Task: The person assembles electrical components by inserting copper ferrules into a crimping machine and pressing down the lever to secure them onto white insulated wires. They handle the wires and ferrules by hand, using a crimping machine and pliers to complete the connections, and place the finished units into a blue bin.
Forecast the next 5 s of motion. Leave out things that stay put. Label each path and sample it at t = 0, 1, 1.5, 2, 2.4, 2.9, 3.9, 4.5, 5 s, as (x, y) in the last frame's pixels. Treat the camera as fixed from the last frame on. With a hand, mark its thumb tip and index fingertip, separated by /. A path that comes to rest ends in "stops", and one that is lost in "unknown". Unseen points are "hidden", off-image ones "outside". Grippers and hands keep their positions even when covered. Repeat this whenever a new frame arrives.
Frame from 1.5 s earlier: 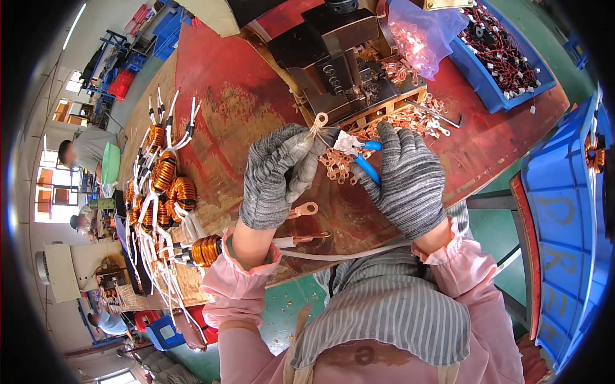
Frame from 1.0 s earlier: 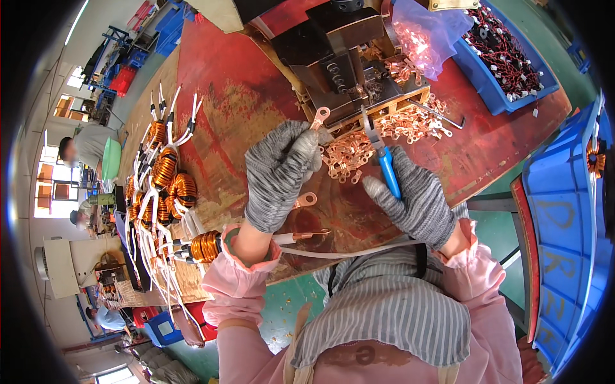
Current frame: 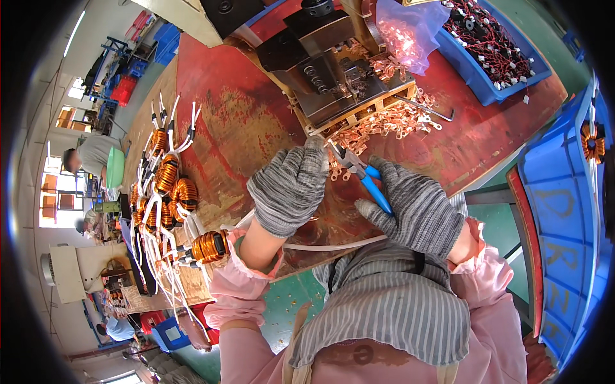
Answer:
blue-handled pliers: (358, 168) (424, 160) (284, 164) (95, 28) (109, 13) outside hidden hidden hidden
copper coil with white leads: (209, 247) (195, 252) (224, 241) (233, 240) (229, 243) (235, 239) (202, 271) hidden hidden
left hand: (319, 158)/(316, 136) (296, 141)/(305, 120) (215, 224)/(206, 211) (219, 231)/(217, 228) (215, 234)/(213, 231) (222, 230)/(216, 225) (229, 260)/(220, 264) (298, 266)/(295, 278) (313, 223)/(313, 205)
right hand: (365, 204)/(375, 165) (427, 182)/(443, 190) (324, 175)/(325, 203) (101, 48)/(111, 27) (114, 37)/(128, 21) outside/(135, 7) (282, 287)/(283, 274) unknown

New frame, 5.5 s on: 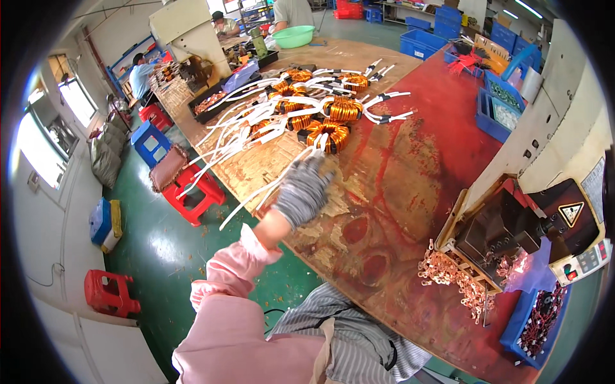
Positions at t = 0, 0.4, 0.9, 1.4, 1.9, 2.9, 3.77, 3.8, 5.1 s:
copper coil with white leads: (344, 109) (344, 110) (345, 111) (343, 153) (366, 188) (368, 184) (417, 188) (417, 189) (410, 177)
left hand: (328, 194)/(332, 170) (337, 126)/(338, 104) (343, 123)/(352, 98) (354, 153)/(352, 129) (388, 188)/(380, 164) (330, 217)/(332, 187) (414, 263)/(427, 240) (413, 273)/(427, 253) (434, 285)/(452, 286)
right hand: (465, 348)/(474, 345) (459, 349)/(469, 345) (420, 316)/(428, 311) (418, 315)/(426, 310) (417, 314)/(425, 310) (291, 267)/(283, 265) (412, 314)/(411, 307) (415, 316)/(416, 309) (444, 307)/(447, 297)

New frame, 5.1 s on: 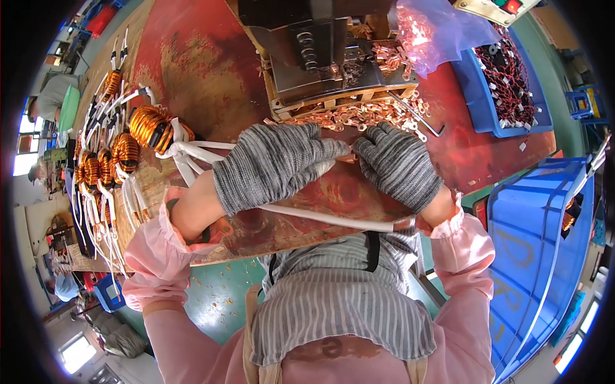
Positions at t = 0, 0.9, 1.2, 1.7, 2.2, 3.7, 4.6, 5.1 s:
copper coil with white leads: (152, 128) (155, 132) (155, 132) (152, 133) (147, 132) (151, 175) (148, 169) (152, 164)
copper ring terminal: hidden (351, 142) (349, 146) (345, 150) (349, 153) (347, 117) (356, 87) (334, 75)
left hand: (316, 166)/(340, 143) (318, 150)/(326, 135) (319, 150)/(327, 136) (322, 160)/(331, 142) (136, 151)/(143, 105) (158, 169)/(139, 149) (264, 135)/(265, 96) (252, 101)/(277, 83)
right hand: (367, 161)/(360, 146) (367, 141)/(358, 134) (366, 145)/(356, 137) (359, 152)/(355, 144) (359, 156)/(359, 148) (366, 113)/(358, 103) (370, 86)/(360, 79) (345, 77)/(344, 67)

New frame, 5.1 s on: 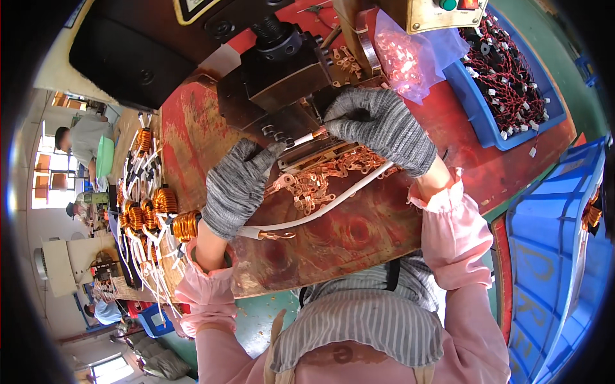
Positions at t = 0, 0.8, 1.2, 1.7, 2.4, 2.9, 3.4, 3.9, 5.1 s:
copper coil with white leads: (187, 226) (190, 224) (190, 223) (187, 224) (191, 230) (196, 224) (203, 269) (171, 249) (189, 248)
copper ring terminal: (322, 132) (317, 121) (317, 121) (314, 120) (337, 134) (356, 147) (366, 193) (248, 150) (254, 139)
left hand: (261, 163)/(279, 144) (246, 164)/(254, 144) (245, 164)/(255, 143) (246, 163)/(254, 144) (269, 182)/(293, 160) (217, 228)/(203, 192) (199, 265)/(182, 249) (172, 246)/(153, 231) (337, 178)/(344, 155)
right hand: (332, 131)/(329, 122) (327, 112)/(323, 106) (326, 110)/(324, 106) (350, 90)/(346, 85) (336, 166)/(335, 162) (394, 208)/(405, 192) (423, 248)/(422, 230) (345, 244)/(346, 232) (357, 197)/(357, 182)

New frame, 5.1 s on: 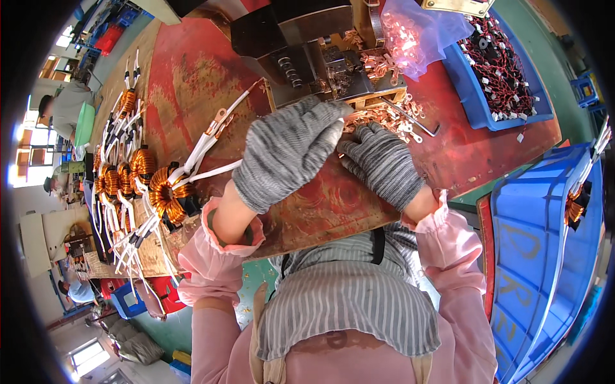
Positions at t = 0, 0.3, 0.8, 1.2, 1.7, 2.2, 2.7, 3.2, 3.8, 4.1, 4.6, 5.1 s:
copper coil with white leads: (171, 196) (172, 194) (173, 194) (173, 194) (170, 190) (163, 187) (164, 184) (164, 182) (162, 184) (161, 185) (160, 200) (175, 196)
copper ring terminal: hidden (364, 141) (362, 127) (358, 130) (357, 128) (325, 92) (326, 82) (320, 79) (312, 80) (311, 81) (325, 109) (358, 148)
left hand: (338, 130)/(348, 108) (350, 134)/(359, 117) (331, 142)/(335, 121) (329, 145)/(337, 125) (303, 151)/(312, 130) (242, 117)/(258, 92) (239, 119)/(251, 94) (235, 118)/(245, 95) (231, 120)/(251, 89) (231, 123)/(246, 94) (231, 151)/(249, 114) (259, 174)/(282, 141)
right hand: (348, 162)/(348, 148) (359, 150)/(360, 138) (375, 133)/(367, 120) (374, 137)/(362, 124) (369, 129)/(361, 117) (336, 92)/(332, 85) (337, 81)/(336, 73) (330, 70)/(329, 66) (355, 58)/(362, 57) (365, 54)/(374, 57) (371, 82)/(361, 89) (374, 128)/(343, 154)

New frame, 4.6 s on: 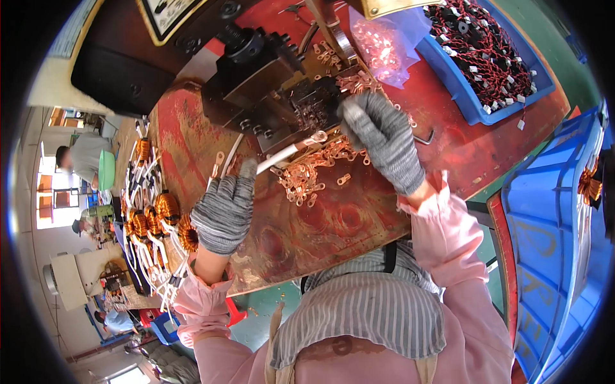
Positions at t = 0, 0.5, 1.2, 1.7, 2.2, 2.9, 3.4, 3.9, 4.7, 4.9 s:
copper coil with white leads: (187, 233) (199, 230) (200, 232) (205, 232) (203, 239) (215, 262) (200, 188) (188, 195) (212, 220) (201, 230)
copper ring terminal: hidden (248, 128) (246, 126) (240, 129) (229, 140) (159, 212) hidden hidden hidden hidden
copper ring terminal: (316, 138) (349, 173) (350, 182) hidden hidden hidden hidden hidden hidden hidden
left hand: (238, 189)/(247, 156) (266, 206)/(280, 176) (272, 209)/(288, 184) (201, 185)/(190, 171) (204, 239)/(192, 211) (217, 253)/(188, 228) (188, 188)/(179, 161) (225, 228)/(230, 204) (282, 211)/(269, 205) (266, 209)/(255, 205)
right hand: (348, 108)/(343, 115) (357, 153)/(336, 181) (347, 183)/(349, 183) (356, 194)/(353, 192) (354, 224)/(354, 220) (304, 280)/(298, 271) (295, 245)/(290, 231) (249, 233)/(260, 215) (319, 221)/(322, 194) (316, 210)/(326, 224)

